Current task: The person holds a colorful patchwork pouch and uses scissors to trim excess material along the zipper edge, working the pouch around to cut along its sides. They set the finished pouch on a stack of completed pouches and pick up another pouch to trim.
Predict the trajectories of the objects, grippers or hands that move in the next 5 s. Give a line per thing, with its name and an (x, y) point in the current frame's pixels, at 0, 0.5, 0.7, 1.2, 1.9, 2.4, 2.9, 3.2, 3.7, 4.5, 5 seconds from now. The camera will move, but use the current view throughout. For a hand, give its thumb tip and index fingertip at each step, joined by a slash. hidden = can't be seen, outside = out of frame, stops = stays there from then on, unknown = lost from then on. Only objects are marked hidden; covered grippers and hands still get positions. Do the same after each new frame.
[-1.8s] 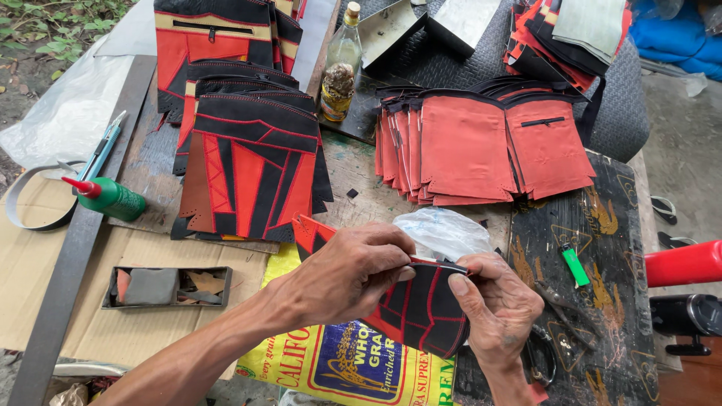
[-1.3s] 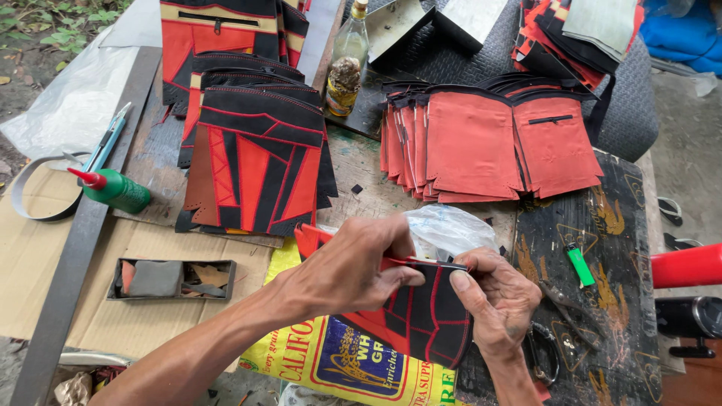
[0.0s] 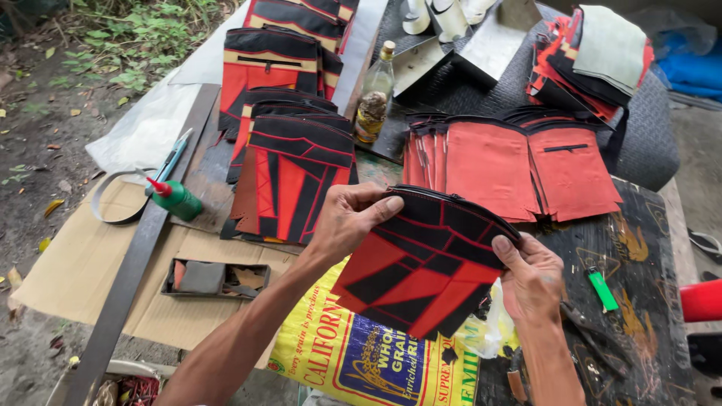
red and black patchwork pouch with fan pattern: (420, 262) (381, 279) (375, 320) (380, 329) (373, 332) (369, 335) (367, 334) (367, 334) (367, 335) (380, 306) (394, 251)
large dark metal scissors: (553, 330) (553, 330) (553, 330) (590, 360) (515, 343) (516, 345) (516, 344) (517, 344) (520, 346) (568, 345) (551, 357)
left hand: (395, 203)/(398, 206) (393, 229)/(405, 222) (424, 288)/(417, 279) (444, 300)/(458, 300) (441, 309)/(458, 304) (441, 307)/(457, 300) (443, 307)/(454, 303) (444, 307)/(457, 302) (445, 305)/(458, 300) (445, 298)/(441, 283) (446, 297)/(446, 283)
right hand: (501, 241)/(499, 231) (543, 324)/(542, 317) (535, 383)/(562, 364) (554, 402)/outside (526, 379)/(548, 374) (528, 377)/(552, 372) (529, 369)/(554, 368) (530, 368)/(555, 367) (536, 365)/(560, 370) (547, 354)/(570, 369) (561, 379)/(589, 368)

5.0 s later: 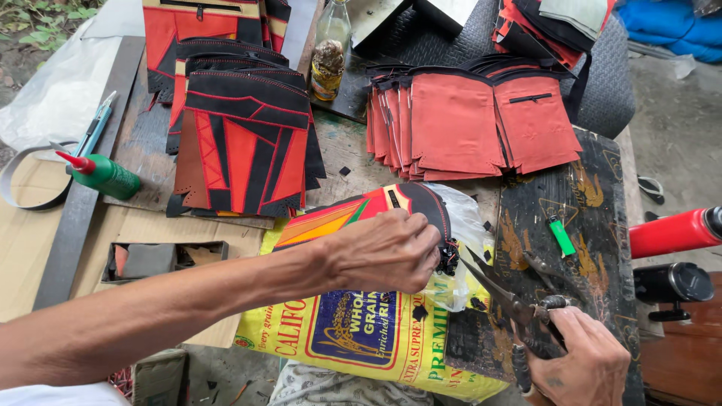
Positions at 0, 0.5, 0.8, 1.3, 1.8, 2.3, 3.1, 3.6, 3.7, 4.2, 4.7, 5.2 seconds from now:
red and black patchwork pouch with fan pattern: (355, 217) (356, 223) (356, 224) (352, 227) (352, 214) (406, 185) (331, 175) (219, 120) (223, 130) stops
striped patchwork pouch with red lining: (494, 122) (494, 122) (494, 122) (494, 122) (494, 122) (494, 122) (494, 122) (494, 122) (494, 122) (493, 113) (455, 149) (545, 201)
left hand: (412, 259)/(411, 245) (410, 266)/(414, 250) (410, 268)/(415, 250) (408, 270)/(411, 251) (362, 188)/(366, 175) (354, 110)/(357, 118) (292, 98)/(289, 113) (312, 110)/(296, 92) (324, 106)/(314, 86) (408, 117)/(407, 125) (396, 185)/(407, 155) (358, 122)/(353, 117)
right hand: (524, 326)/(549, 313) (520, 319)/(542, 316) (520, 315)/(540, 315) (523, 312)/(545, 322) (511, 318)/(552, 322) (538, 205)/(473, 187) (382, 186)/(394, 163) (396, 194)/(398, 178) (437, 168)/(438, 165) (432, 135)/(434, 139) (426, 165)/(424, 136) (653, 222)/(645, 223)

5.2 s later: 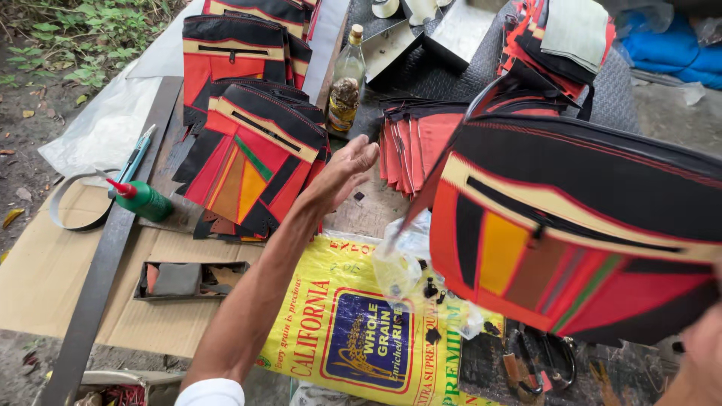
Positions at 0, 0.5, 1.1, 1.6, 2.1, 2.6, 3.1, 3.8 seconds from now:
striped patchwork pouch with red lining: (553, 226) (355, 251) (365, 261) (361, 297) (373, 307) (374, 306) (380, 316) (387, 319)
small black zipper slider: hidden hidden hidden hidden hidden hidden (526, 241) (461, 220)
left hand: (372, 151)/(367, 146) (305, 154)/(318, 129) (387, 192)/(390, 171) (385, 220)/(397, 201) (428, 229)/(419, 213) (436, 221)/(409, 217) (442, 224)/(434, 226) (452, 226)/(456, 230)
right hand: (657, 246)/(650, 247) (444, 363)/(449, 347) (470, 290)/(464, 283) (456, 319)/(442, 303) (454, 325)/(437, 304) (453, 305)/(450, 297) (516, 250)/(511, 238) (471, 221)/(467, 210)

